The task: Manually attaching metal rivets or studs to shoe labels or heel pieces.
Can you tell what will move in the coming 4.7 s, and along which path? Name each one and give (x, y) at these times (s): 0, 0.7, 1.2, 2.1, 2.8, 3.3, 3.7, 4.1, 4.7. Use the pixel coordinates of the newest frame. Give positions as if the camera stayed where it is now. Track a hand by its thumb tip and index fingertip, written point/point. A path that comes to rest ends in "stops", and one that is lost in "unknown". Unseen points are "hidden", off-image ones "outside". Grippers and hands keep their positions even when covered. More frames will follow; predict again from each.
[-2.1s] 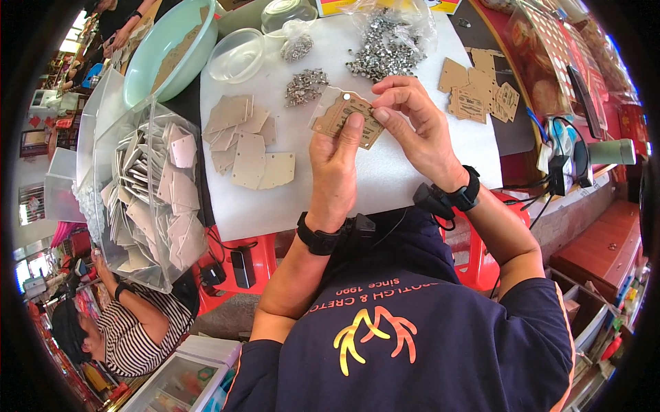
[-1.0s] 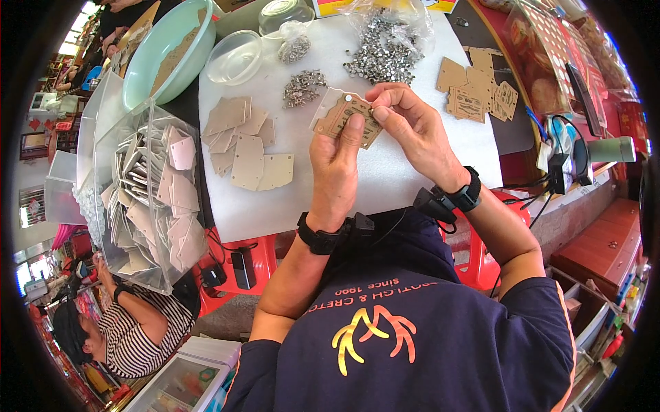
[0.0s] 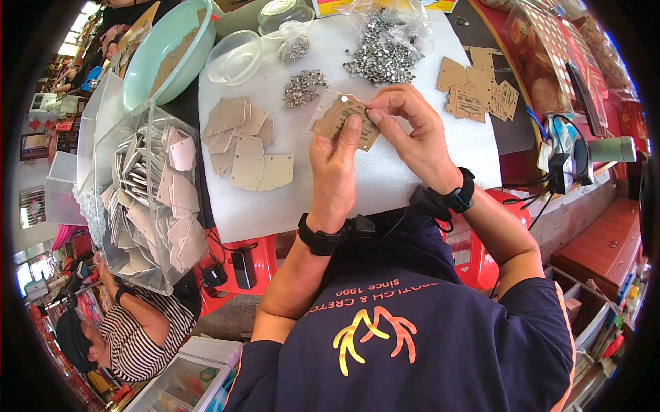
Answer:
brown printed label with backing piece: (343, 119) (344, 120) (346, 118) (327, 129) (327, 140) (331, 138) (343, 134) (343, 128) (349, 123)
left hand: (355, 120)/(355, 104) (352, 118)/(359, 103) (355, 118)/(362, 102) (328, 129)/(329, 109) (328, 139)/(332, 120) (337, 137)/(342, 121) (352, 133)/(358, 120) (351, 124)/(355, 109) (358, 119)/(359, 107)
right hand: (373, 117)/(373, 105) (374, 115)/(366, 108) (376, 117)/(369, 108) (435, 219)/(436, 231) (420, 221)/(424, 218) (417, 224)/(419, 221) (422, 221)/(426, 220) (439, 250)/(441, 246) (397, 119)/(394, 112)

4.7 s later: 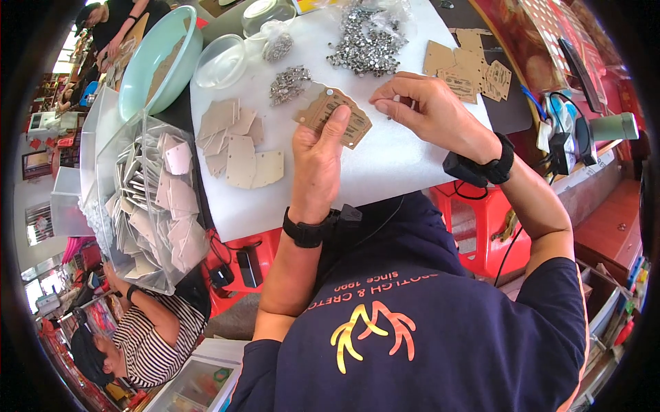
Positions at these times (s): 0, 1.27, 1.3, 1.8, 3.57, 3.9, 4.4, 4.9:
brown printed label with backing piece: (333, 114) (342, 117) (342, 118) (345, 121) (337, 120) stops
left hand: (341, 109)/(342, 97) (347, 117)/(352, 101) (347, 118)/(350, 101) (359, 123)/(358, 108) (347, 116)/(346, 105) (348, 118)/(347, 106) (350, 119)/(350, 107) (356, 120)/(356, 108)
right hand: (382, 106)/(379, 99) (372, 111)/(375, 113) (371, 110)/(375, 114) (376, 118)/(385, 116) (398, 120)/(401, 115) (403, 122)/(404, 117) (376, 116)/(377, 114) (371, 119)/(376, 115)

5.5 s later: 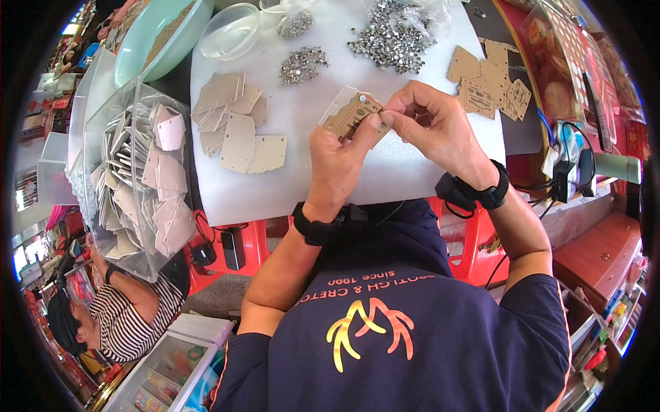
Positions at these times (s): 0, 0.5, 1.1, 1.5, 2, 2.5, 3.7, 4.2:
brown printed label with backing piece: (355, 115) (352, 116) (353, 117) (345, 115) (347, 108) (325, 113) (343, 143) (336, 136)
left hand: (375, 120)/(376, 104) (375, 121)/(375, 106) (371, 122)/(371, 108) (351, 111)/(360, 98) (363, 118)/(367, 98) (347, 125)/(341, 99) (363, 162)/(367, 145) (358, 158)/(358, 132)
right hand: (388, 119)/(392, 116) (387, 118)/(387, 110) (384, 120)/(380, 117) (387, 118)/(383, 118) (389, 108)/(387, 120) (397, 116)/(395, 117) (332, 65)/(340, 61) (351, 72)/(353, 69)

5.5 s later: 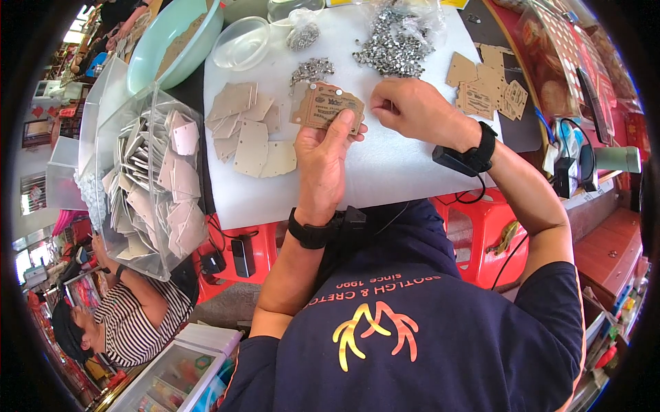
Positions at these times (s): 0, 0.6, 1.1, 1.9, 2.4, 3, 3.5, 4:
left hand: (344, 114)/(345, 103) (358, 112)/(364, 101) (358, 110)/(356, 95) (358, 112)/(354, 97) (356, 114)/(349, 95) (354, 118)/(345, 97) (354, 117)/(347, 97) (353, 116)/(342, 90)
right hand: (379, 108)/(382, 102) (379, 111)/(372, 119) (379, 110)/(369, 117) (377, 106)/(375, 113) (374, 112)/(369, 117) (438, 76)/(437, 80) (417, 88)/(421, 84) (422, 100)/(424, 94)

